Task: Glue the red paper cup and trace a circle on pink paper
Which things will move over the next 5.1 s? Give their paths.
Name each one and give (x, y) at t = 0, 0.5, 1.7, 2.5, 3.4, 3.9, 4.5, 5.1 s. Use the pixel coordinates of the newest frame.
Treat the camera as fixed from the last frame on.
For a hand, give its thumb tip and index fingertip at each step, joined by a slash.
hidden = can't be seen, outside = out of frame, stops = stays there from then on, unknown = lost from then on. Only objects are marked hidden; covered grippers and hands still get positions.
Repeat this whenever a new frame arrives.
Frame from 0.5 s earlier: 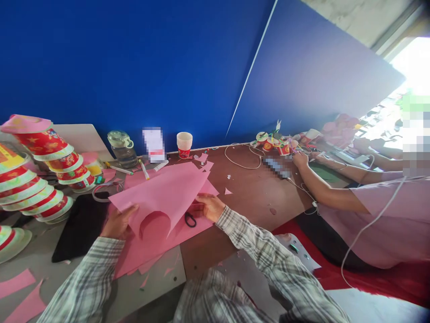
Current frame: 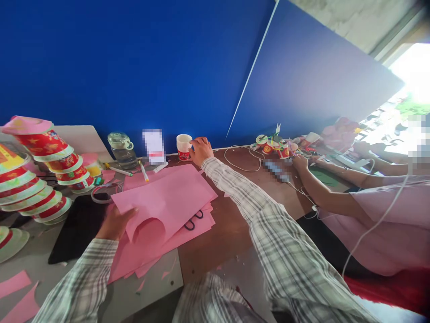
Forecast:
red paper cup: (183, 144) (183, 144) (166, 198) (156, 207) (160, 208) (172, 184) (173, 164) (173, 163)
black-handled scissors: (193, 218) (193, 218) (193, 218) (188, 220) hidden hidden (217, 208) (217, 208)
left hand: (138, 206)/(136, 200) (132, 205)/(112, 191) unknown
right hand: (190, 150)/(190, 143) (187, 141)/(187, 145) (177, 188)/(174, 190) (186, 209)/(184, 203) (190, 208)/(190, 194) (172, 188)/(175, 172) (171, 163)/(178, 156) (143, 175)/(142, 170)

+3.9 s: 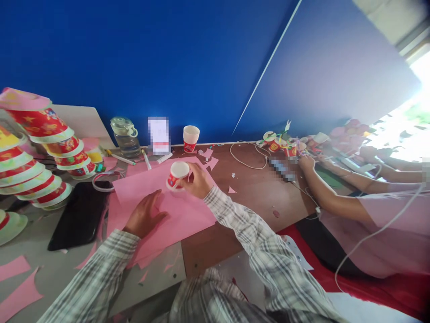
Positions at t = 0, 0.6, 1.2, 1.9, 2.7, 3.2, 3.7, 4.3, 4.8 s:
red paper cup: (178, 176) (177, 155) stops
metal ring: (106, 181) (106, 181) (106, 181) (124, 175) (173, 206) stops
left hand: (167, 214)/(162, 191) (167, 224)/(172, 210) (168, 226)/(173, 212) (168, 226)/(172, 213) (152, 207)/(156, 197) (153, 208)/(155, 198) (153, 208)/(155, 198) (152, 207)/(154, 196) (147, 207)/(139, 190)
right hand: (178, 181)/(182, 164) (176, 154)/(183, 147) (147, 164)/(146, 160) (130, 187)/(134, 186) (178, 217)/(171, 215) (169, 222)/(170, 202) (170, 224)/(170, 207) (170, 223)/(171, 203) (170, 223)/(172, 204)

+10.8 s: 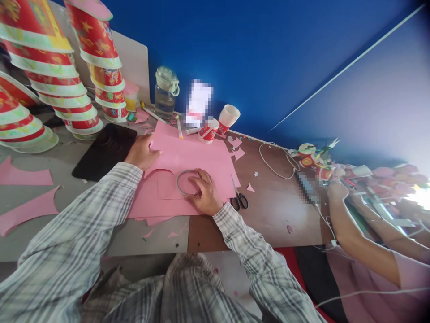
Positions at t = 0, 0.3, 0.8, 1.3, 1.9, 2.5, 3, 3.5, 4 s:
pink paper sheet with a curved cutout: (189, 161) (189, 161) (189, 161) (188, 161) (187, 161) (188, 161) (187, 160) (187, 161) (199, 157)
left hand: (160, 152)/(157, 136) (160, 152)/(157, 136) (161, 151)/(157, 136) (161, 151)/(158, 137) (161, 151)/(158, 136) (161, 151)/(157, 136) (160, 151)/(156, 136) (161, 150)/(156, 134) (186, 190)/(193, 168)

